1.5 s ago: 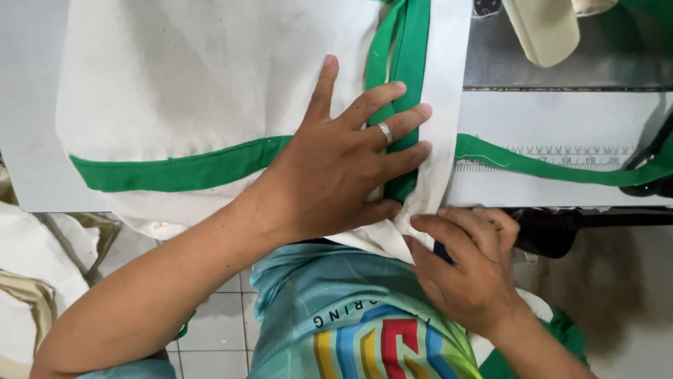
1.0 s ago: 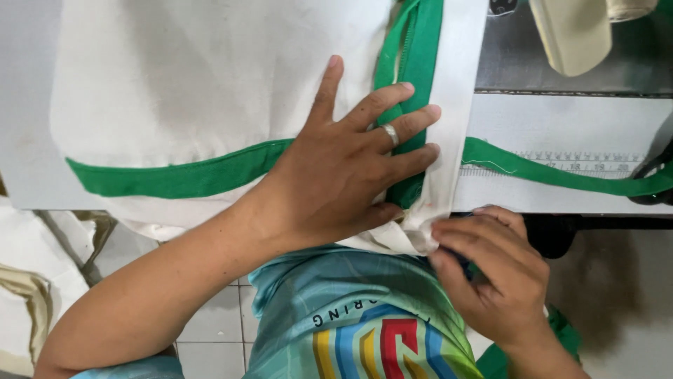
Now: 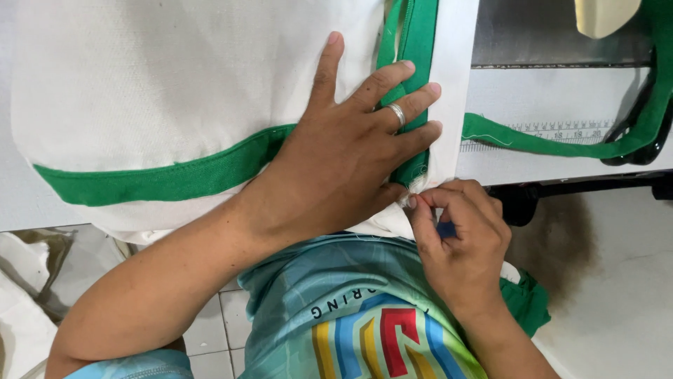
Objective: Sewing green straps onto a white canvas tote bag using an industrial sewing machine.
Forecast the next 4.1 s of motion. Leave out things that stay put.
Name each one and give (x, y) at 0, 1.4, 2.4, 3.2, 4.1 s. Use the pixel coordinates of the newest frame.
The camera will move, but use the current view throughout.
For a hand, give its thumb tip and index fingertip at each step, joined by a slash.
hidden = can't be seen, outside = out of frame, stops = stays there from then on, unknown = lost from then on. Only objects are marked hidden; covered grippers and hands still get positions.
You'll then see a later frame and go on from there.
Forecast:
white canvas tote bag with green straps: (247, 89) (261, 82) (276, 67) (281, 63) outside
left hand: (405, 188)/(434, 130) (408, 190)/(432, 140) (411, 194)/(441, 133) (405, 192)/(438, 135) (409, 136)/(445, 73)
right hand: (420, 196)/(422, 206) (432, 204)/(421, 195) (444, 165)/(445, 153) (456, 92)/(452, 38) (461, 61)/(460, 0)

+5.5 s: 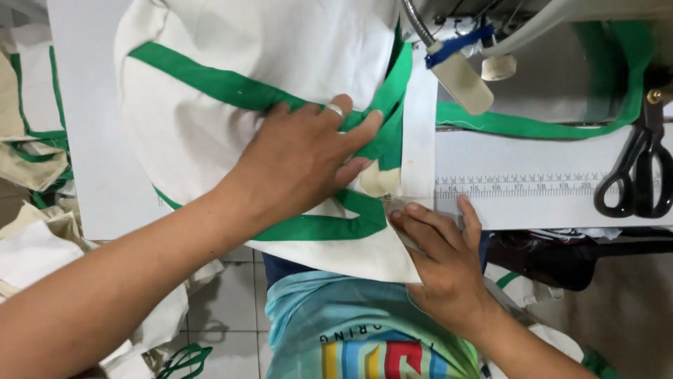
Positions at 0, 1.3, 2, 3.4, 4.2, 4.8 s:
white canvas tote bag with green straps: (284, 95) (266, 95) (261, 97) stops
left hand: (364, 166)/(369, 114) (377, 147)/(368, 150) (387, 135)/(376, 127) (376, 120)/(375, 126) (398, 130)/(384, 125) (383, 123)/(378, 130)
right hand: (403, 257)/(388, 234) (394, 167)/(399, 146) (387, 125)/(393, 122) (393, 124)/(405, 108) (396, 109)/(408, 116) (402, 110)/(414, 121)

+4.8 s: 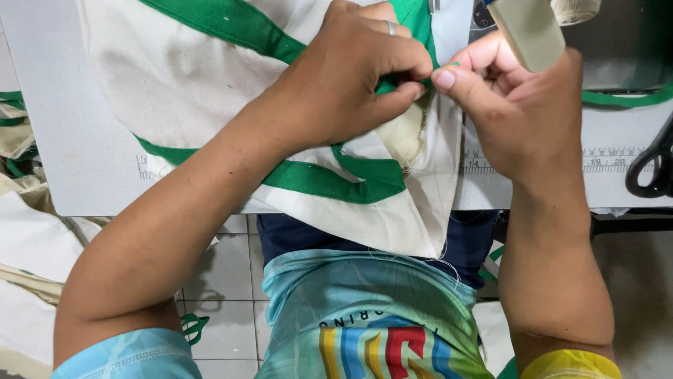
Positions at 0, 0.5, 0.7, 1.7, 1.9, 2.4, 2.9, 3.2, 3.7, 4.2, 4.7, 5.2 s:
white canvas tote bag with green straps: (268, 53) (273, 59) (268, 62) (277, 76) (275, 75) (277, 75) (276, 75) (277, 68) (275, 63) (284, 60) (273, 60) (277, 40)
left hand: (416, 84)/(411, 92) (415, 91)/(395, 113) (409, 99)/(387, 126) (400, 110)/(404, 108) (405, 111)/(401, 110) (406, 113)/(402, 112) (408, 107)/(402, 111) (404, 109)/(399, 112) (380, 123)/(417, 114) (387, 119)/(420, 116) (392, 136)/(419, 116) (391, 115)/(424, 93)
right hand: (437, 69)/(451, 83) (425, 116)/(429, 123) (442, 126)/(440, 130) (452, 138)/(453, 143) (442, 134)/(446, 140) (449, 129)/(450, 146) (444, 138)/(444, 140) (434, 136)/(428, 139) (433, 136)/(436, 151) (439, 161)/(429, 145) (437, 106)/(451, 58) (442, 89)/(455, 28)

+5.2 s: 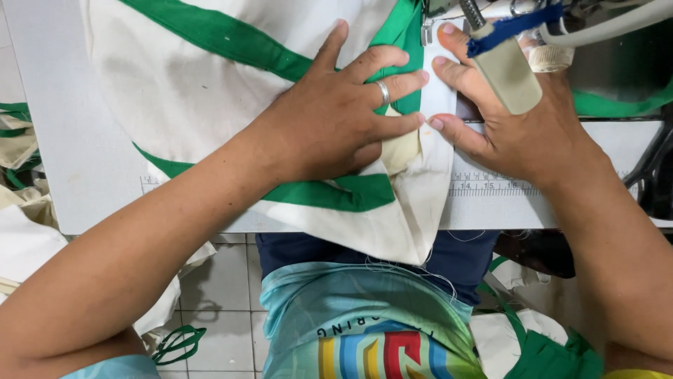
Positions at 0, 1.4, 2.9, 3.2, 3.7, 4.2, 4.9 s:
white canvas tote bag with green straps: (273, 68) (271, 40) (281, 28) (268, 49) (276, 32) (275, 78) (256, 74)
left hand: (383, 138)/(414, 118) (381, 89)/(415, 68) (266, 157)/(146, 77) (282, 125)/(395, 107) (340, 54)/(418, 68) (303, 295)/(325, 278) (372, 169)/(353, 126)
right hand: (431, 114)/(442, 59) (442, 88)/(444, 37) (470, 98)/(424, 80) (380, 194)/(383, 171) (403, 186)/(381, 176) (404, 209)/(382, 191) (421, 238)/(418, 234)

